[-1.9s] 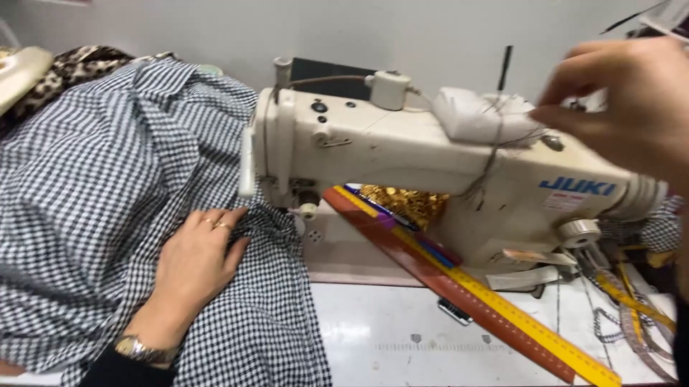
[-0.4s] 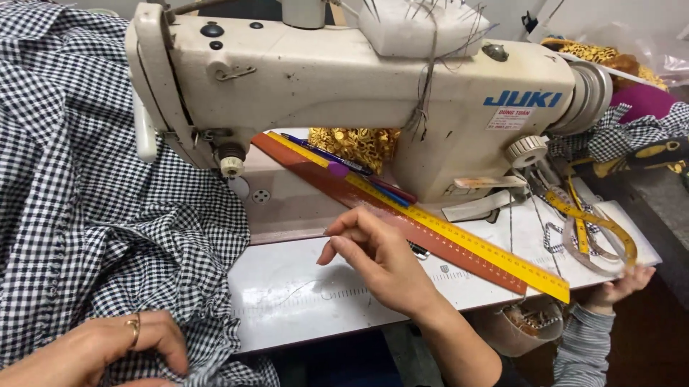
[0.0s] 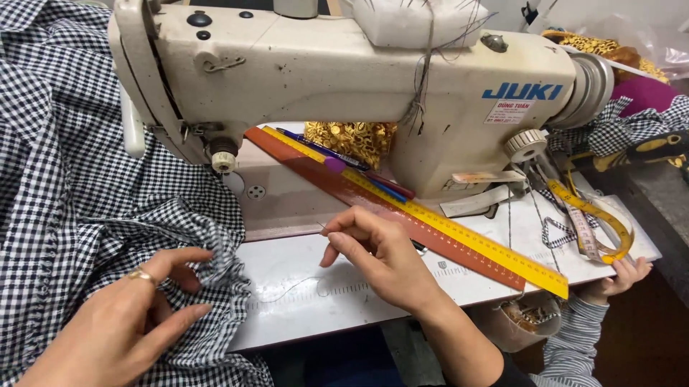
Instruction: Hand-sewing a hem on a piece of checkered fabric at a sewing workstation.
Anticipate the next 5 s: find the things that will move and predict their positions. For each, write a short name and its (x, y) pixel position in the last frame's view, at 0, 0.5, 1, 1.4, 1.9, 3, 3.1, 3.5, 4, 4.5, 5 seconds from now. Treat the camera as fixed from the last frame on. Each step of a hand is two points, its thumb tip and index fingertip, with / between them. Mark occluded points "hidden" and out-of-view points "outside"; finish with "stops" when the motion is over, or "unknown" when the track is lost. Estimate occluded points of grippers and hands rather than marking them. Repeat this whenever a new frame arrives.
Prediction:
black-and-white checkered garment: (97, 199) (70, 212) (70, 212) (70, 212) (31, 201) (29, 213) (27, 213) (33, 211) (30, 215) (3, 221) outside
hand-sewing needle with thread: (323, 227) (296, 227) (269, 227) hidden hidden hidden hidden hidden hidden hidden hidden
left hand: (201, 312)/(208, 258) (198, 292)/(202, 296) (213, 345)/(190, 325) (160, 238)/(186, 198) (64, 200)/(69, 197) (56, 279)/(55, 216) (129, 296)/(97, 217) (61, 273)/(64, 237) (49, 283)/(48, 250) (14, 286)/(24, 272) (132, 310)/(99, 255)
right hand: (331, 237)/(325, 238) (322, 231)/(311, 219) (276, 254)/(260, 248) (279, 262)/(271, 265) (261, 294)/(255, 277) (222, 266)/(229, 266) (217, 267)/(226, 264) (183, 295)/(210, 274) (179, 278)/(189, 254) (199, 260)/(202, 257) (170, 271)/(171, 257)

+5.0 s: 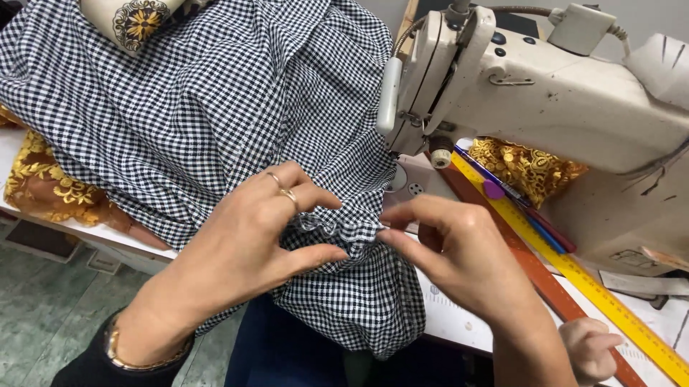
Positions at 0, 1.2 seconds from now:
black-and-white checkered garment: (258, 156) (260, 180)
left hand: (344, 259)/(337, 206) (295, 153)/(310, 121)
right hand: (379, 240)/(379, 228) (539, 86)/outside

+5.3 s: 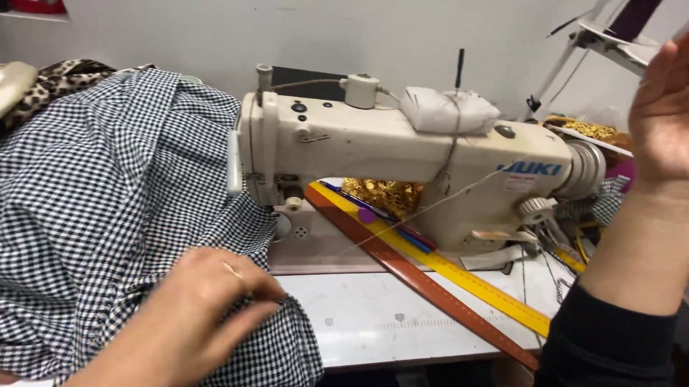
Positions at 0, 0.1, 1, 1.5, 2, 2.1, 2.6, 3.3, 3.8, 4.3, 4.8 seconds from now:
black-and-white checkered garment: (140, 226) (140, 226) (140, 226) (140, 226) (119, 255) (112, 259) (131, 251) (149, 261) (137, 256) (136, 250) (148, 249)
hand-sewing needle with thread: hidden outside hidden hidden hidden hidden hidden (398, 269) (371, 256) (349, 230) hidden
left hand: (274, 316)/(278, 302) (309, 342)/(313, 344) outside (278, 319)/(268, 279) (260, 302)/(254, 302) (245, 303)/(245, 301) (209, 292)/(215, 295) (230, 386)/(238, 356) (256, 281)/(256, 276) (242, 270)/(239, 263) (318, 308)/(309, 287)

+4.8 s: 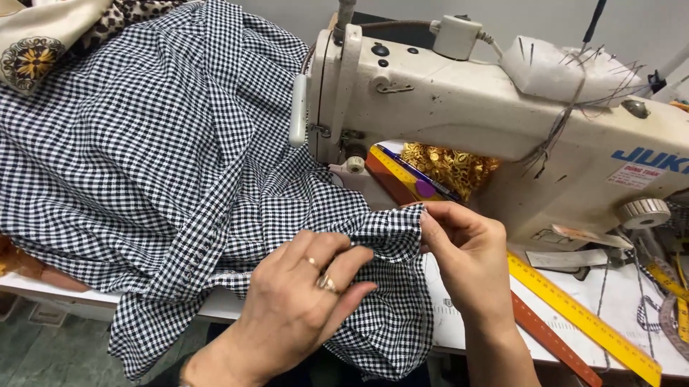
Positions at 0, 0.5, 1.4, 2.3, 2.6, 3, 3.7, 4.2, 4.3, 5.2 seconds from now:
black-and-white checkered garment: (205, 183) (199, 183) (192, 194) (209, 182) (213, 182) (228, 184) (234, 190) stops
hand-sewing needle with thread: hidden hidden hidden hidden hidden hidden (486, 155) (604, 158) (618, 158) (520, 173)
left hand: (372, 278)/(365, 253) (317, 241)/(322, 239) (271, 299)/(252, 286) (149, 223)/(172, 222) (190, 245)/(201, 207) (389, 314)/(404, 261) (488, 266)/(485, 189) (343, 249)/(370, 213) (313, 250)/(339, 210) outside
right hand: (417, 217)/(409, 209) (426, 230)/(416, 229) (438, 219)/(433, 220) (422, 225)/(420, 226) (423, 228)/(419, 230) (424, 222)/(419, 226) (504, 206)/(485, 179) (619, 188)/(618, 167) (635, 190)/(629, 169) (543, 197)/(523, 178)

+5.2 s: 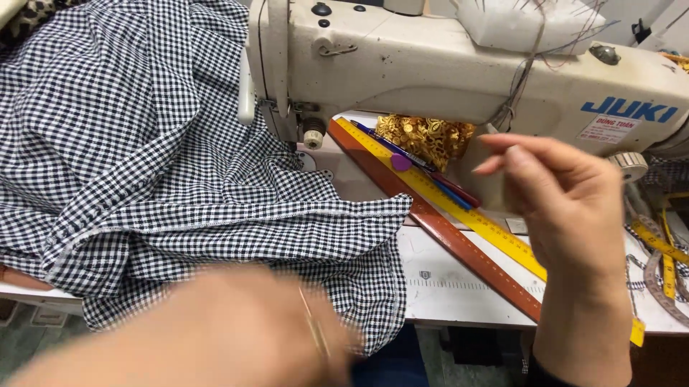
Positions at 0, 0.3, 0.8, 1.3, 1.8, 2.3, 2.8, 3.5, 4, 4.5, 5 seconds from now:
black-and-white checkered garment: (172, 172) (172, 172) (161, 166) (155, 168) (154, 167) (153, 170) (153, 173) (156, 173) (162, 173) (166, 175) (169, 175)
hand-sewing needle with thread: (482, 131) hidden hidden hidden hidden hidden hidden hidden hidden hidden (338, 199)
left hand: (335, 372)/(344, 360) (293, 236)/(295, 179) (252, 224)/(279, 201) (281, 262)/(272, 195) (274, 243)/(272, 209) (273, 238)/(269, 218) (274, 235)/(269, 219) (261, 235)/(257, 232) (296, 241)/(304, 227) (315, 245)/(319, 250) (309, 237)/(311, 244)
right hand: (506, 155)/(487, 137) (387, 203)/(368, 179) (355, 224)/(342, 215) (351, 227)/(338, 221) (354, 228)/(343, 220) (357, 230)/(344, 224) (358, 229)/(348, 224) (353, 226)/(346, 226) (350, 230)/(345, 235) (341, 235)/(336, 240) (372, 206)/(347, 200)

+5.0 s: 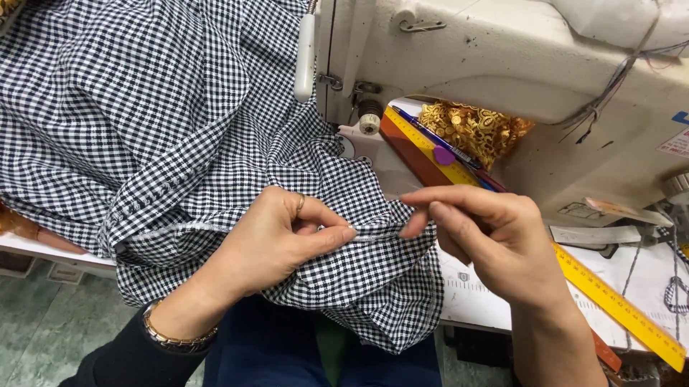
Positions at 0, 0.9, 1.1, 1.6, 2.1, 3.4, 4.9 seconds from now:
hand-sewing needle with thread: (394, 198) (379, 217) (379, 215) (371, 223) (370, 237) (372, 230) (390, 223)
right hand: (433, 209)/(404, 199) (394, 211)/(383, 214) (396, 207)/(386, 211) (384, 222)/(384, 227) (388, 236)/(398, 243) (380, 237)/(395, 243) (394, 228)/(404, 231)

